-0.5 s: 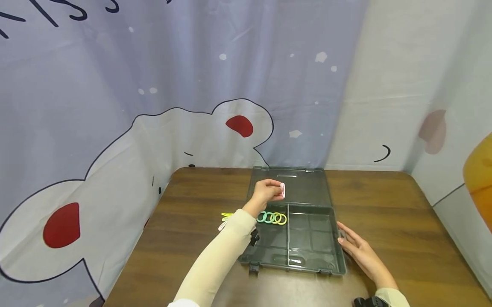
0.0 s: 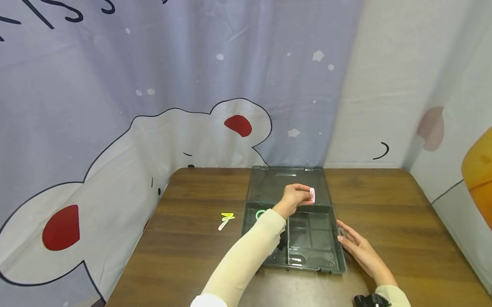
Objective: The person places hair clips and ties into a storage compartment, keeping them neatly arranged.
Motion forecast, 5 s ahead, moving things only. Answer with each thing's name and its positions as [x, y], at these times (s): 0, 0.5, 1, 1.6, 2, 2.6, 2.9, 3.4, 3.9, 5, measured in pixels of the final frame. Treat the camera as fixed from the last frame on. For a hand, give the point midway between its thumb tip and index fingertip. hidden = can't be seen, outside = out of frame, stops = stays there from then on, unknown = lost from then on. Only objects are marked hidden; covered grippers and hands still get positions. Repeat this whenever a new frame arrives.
pink hair clip: [312, 195] [327, 207] [328, 215] [330, 219] stops
left hand: [309, 194] [323, 206] [325, 215] [325, 218] [324, 217] [326, 218] [323, 217] [322, 209] [299, 192] [223, 203]

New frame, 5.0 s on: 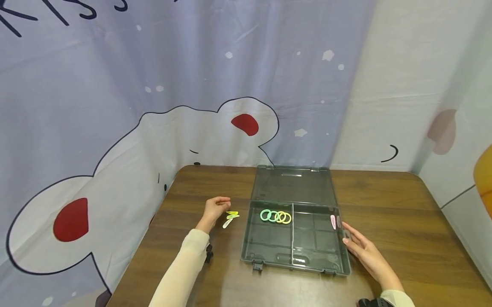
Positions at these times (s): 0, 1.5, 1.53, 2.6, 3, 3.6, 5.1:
yellow hair clip: [232, 212] [232, 209] [232, 209] [244, 196] [263, 189] [295, 190] [330, 213]
left hand: [228, 202] [230, 208] [230, 208] [242, 194] [261, 188] [292, 188] [326, 213]

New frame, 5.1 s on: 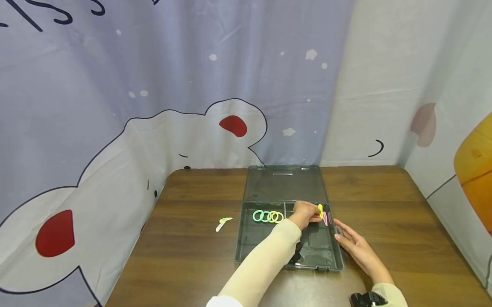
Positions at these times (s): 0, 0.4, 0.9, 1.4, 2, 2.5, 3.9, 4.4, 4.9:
left hand: [317, 210] [317, 214] [315, 217] [315, 218] [315, 218] [315, 206] [225, 204] [220, 214] [223, 219]

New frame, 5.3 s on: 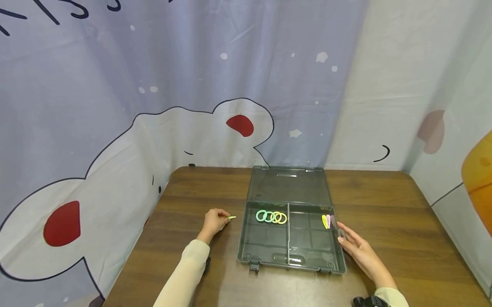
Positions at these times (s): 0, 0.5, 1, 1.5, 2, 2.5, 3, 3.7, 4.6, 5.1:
light green hair clip: [231, 217] [228, 208] [247, 198] [276, 196] [300, 197] [317, 202] [322, 215] [321, 221] stops
left hand: [228, 217] [225, 209] [245, 199] [273, 197] [297, 198] [313, 203] [317, 216] [313, 221] [311, 205] [284, 189]

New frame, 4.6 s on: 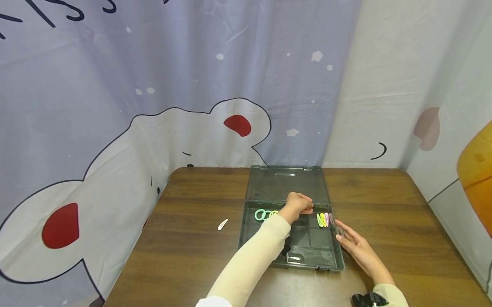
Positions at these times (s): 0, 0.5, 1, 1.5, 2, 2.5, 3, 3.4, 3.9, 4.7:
white hair clip: [222, 224] [222, 224] [222, 224] [222, 224] [222, 224] [223, 223] [224, 221] [225, 218] [233, 202] [270, 190]
left hand: [309, 203] [282, 188] [249, 190] [225, 207] [220, 219] [223, 223] [222, 222] [220, 216] [230, 202] [268, 189]

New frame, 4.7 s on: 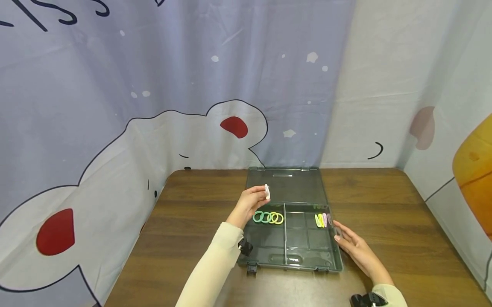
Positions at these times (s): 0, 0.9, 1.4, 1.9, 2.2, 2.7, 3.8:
white hair clip: [268, 192] [310, 196] [318, 203] [316, 211] [317, 214] [312, 217] [314, 220]
left hand: [265, 190] [308, 195] [315, 204] [313, 213] [312, 216] [307, 217] [307, 218]

